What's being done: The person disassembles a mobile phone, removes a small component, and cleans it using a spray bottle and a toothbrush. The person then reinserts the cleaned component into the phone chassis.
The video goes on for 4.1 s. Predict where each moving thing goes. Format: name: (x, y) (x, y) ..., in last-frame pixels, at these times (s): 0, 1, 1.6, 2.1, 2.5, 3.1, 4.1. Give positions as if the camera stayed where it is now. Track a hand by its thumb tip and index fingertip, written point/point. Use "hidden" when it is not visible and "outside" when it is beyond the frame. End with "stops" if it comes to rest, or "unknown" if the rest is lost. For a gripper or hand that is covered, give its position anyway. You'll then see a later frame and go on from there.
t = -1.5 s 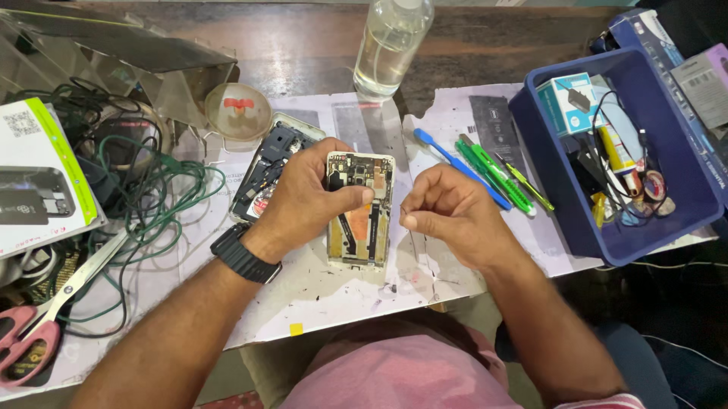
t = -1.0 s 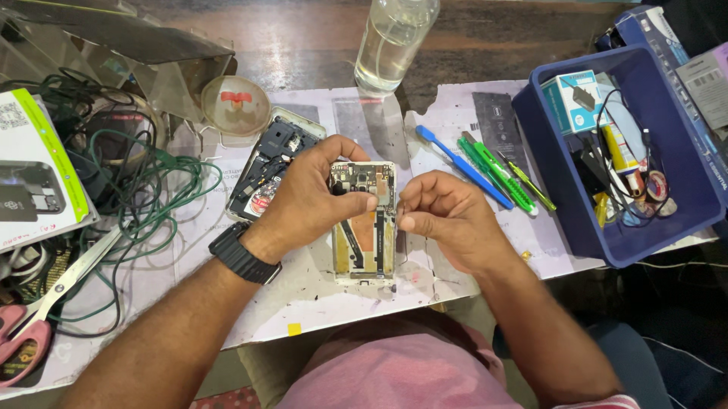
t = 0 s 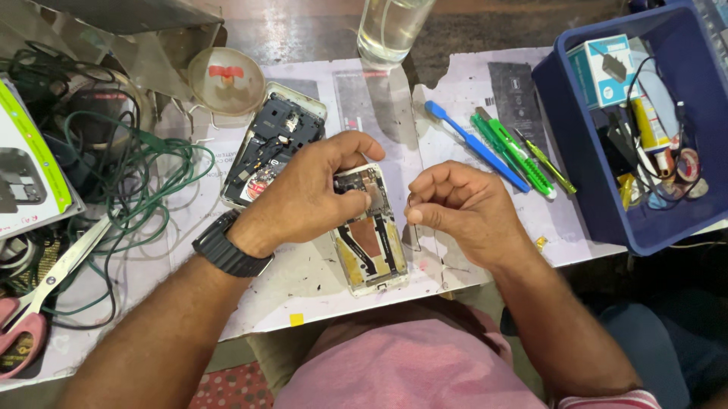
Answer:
thin black antenna wire: (414, 233) (420, 230) (422, 221) (418, 206) (430, 211) (416, 226) (424, 213)
left hand: (367, 199)/(378, 162) (369, 202)/(383, 180) (367, 197)/(384, 178) (365, 192)/(378, 174) (360, 189)/(375, 167) (364, 193)/(375, 168) (362, 197)/(381, 170)
right hand: (416, 213)/(415, 192) (418, 214)/(413, 203) (416, 210)/(411, 199) (406, 196)/(406, 183) (415, 205)/(412, 190) (412, 220)/(407, 205) (413, 203)/(412, 198)

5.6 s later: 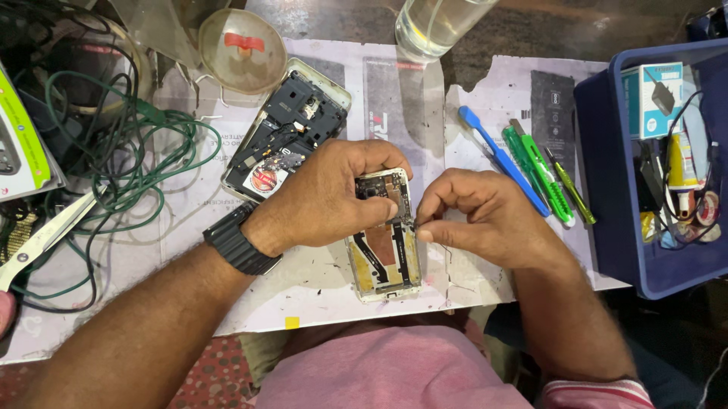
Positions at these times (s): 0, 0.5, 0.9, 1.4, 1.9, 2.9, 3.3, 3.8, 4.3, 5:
thin black antenna wire: (416, 228) (441, 249) (443, 251) (442, 251) stops
left hand: (387, 208)/(402, 187) (388, 211)/(401, 191) (390, 211)/(400, 192) (391, 211)/(396, 195) (389, 208)/(394, 187) (395, 215)/(397, 196) (388, 217)/(391, 199) (389, 207)/(392, 183) stops
right hand: (425, 237)/(423, 223) (425, 237)/(425, 222) (424, 237)/(426, 221) (423, 237)/(424, 220) (418, 237)/(426, 221) (416, 237)/(427, 220) (416, 245)/(424, 227) stops

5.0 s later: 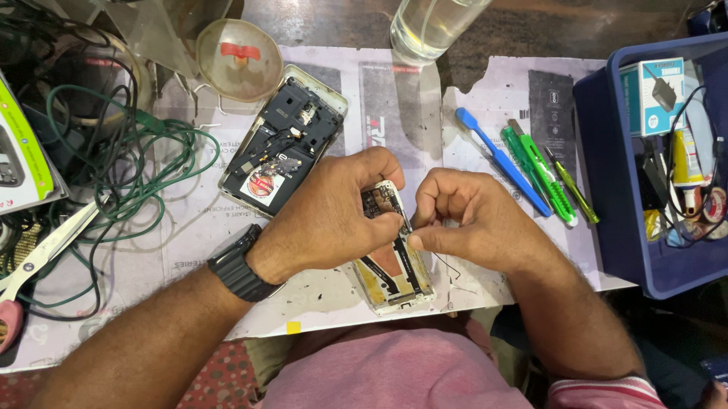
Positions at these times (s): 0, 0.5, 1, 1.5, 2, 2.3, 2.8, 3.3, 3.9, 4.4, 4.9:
opened phone chassis with exposed circuit board: (387, 247) (387, 247) (385, 235) (392, 230) (393, 232) (391, 234) (390, 234) (389, 235) (390, 236) (388, 238) (399, 240)
thin black antenna wire: (437, 256) (436, 256) (416, 226) (424, 216) (423, 216) (418, 216) (416, 220) (413, 220) (413, 222) (410, 226) (423, 213)
left hand: (391, 218)/(392, 188) (393, 219)/(389, 191) (390, 203)/(382, 182) (391, 197)/(379, 176) (389, 196)/(386, 171) (390, 197)/(387, 179) (388, 201)/(386, 181) (384, 202)/(384, 182) (385, 203)/(383, 183) (384, 207)/(380, 187) (396, 203)/(391, 184)
right hand: (413, 245)/(426, 227) (412, 245)/(426, 227) (416, 245)/(419, 227) (420, 226)/(423, 219) (418, 223)/(423, 225) (420, 224)/(427, 228) (419, 229)/(426, 232) (417, 229)/(424, 232) (419, 230)/(424, 232) (415, 235)/(422, 239) (436, 222)/(440, 223)

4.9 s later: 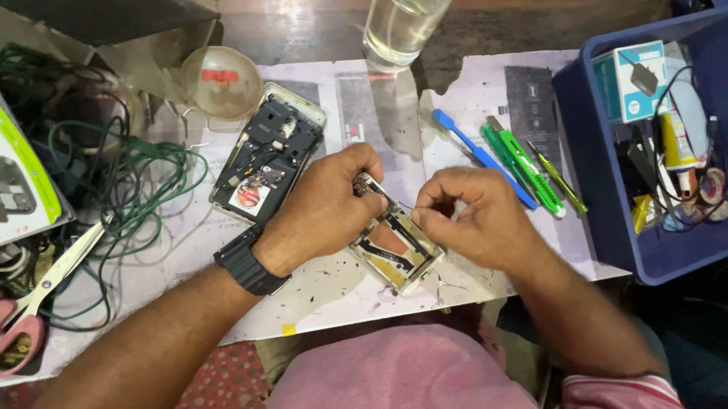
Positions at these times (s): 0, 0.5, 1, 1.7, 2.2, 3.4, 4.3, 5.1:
opened phone chassis with exposed circuit board: (386, 235) (396, 236) (395, 224) (395, 223) (394, 229) stops
left hand: (380, 200)/(375, 183) (384, 204)/(384, 190) (383, 199)/(389, 192) (381, 195)/(384, 182) (379, 197)/(379, 170) stops

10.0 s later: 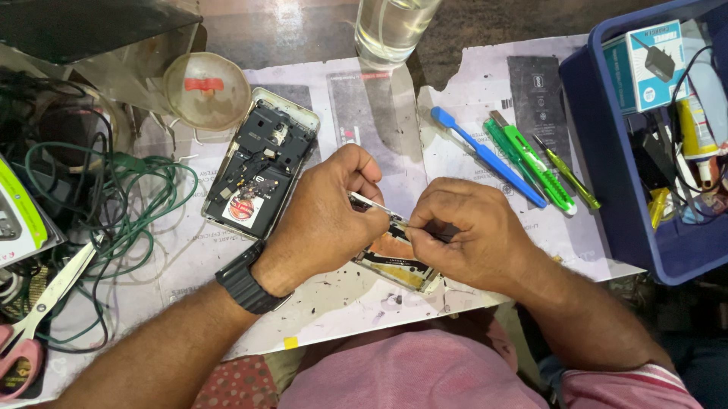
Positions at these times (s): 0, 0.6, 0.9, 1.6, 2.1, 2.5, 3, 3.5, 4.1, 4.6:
thin black antenna wire: (406, 226) (404, 228) (406, 226) (405, 223) (412, 225) (402, 206) (384, 201) stops
left hand: (381, 212)/(376, 181) (387, 213)/(374, 188) (378, 206)/(376, 178) (377, 210)/(372, 181) (373, 208)/(371, 178) (374, 211)/(371, 173) (366, 202)/(364, 160) (369, 201)/(362, 159) stops
right hand: (416, 236)/(419, 230) (415, 238)/(418, 231) (416, 233)/(419, 226) (412, 233)/(417, 226) (420, 232)/(421, 202) (414, 206)/(402, 193) (396, 205)/(385, 197) (397, 206)/(391, 200) (398, 210)/(398, 206) (395, 208)/(395, 195)

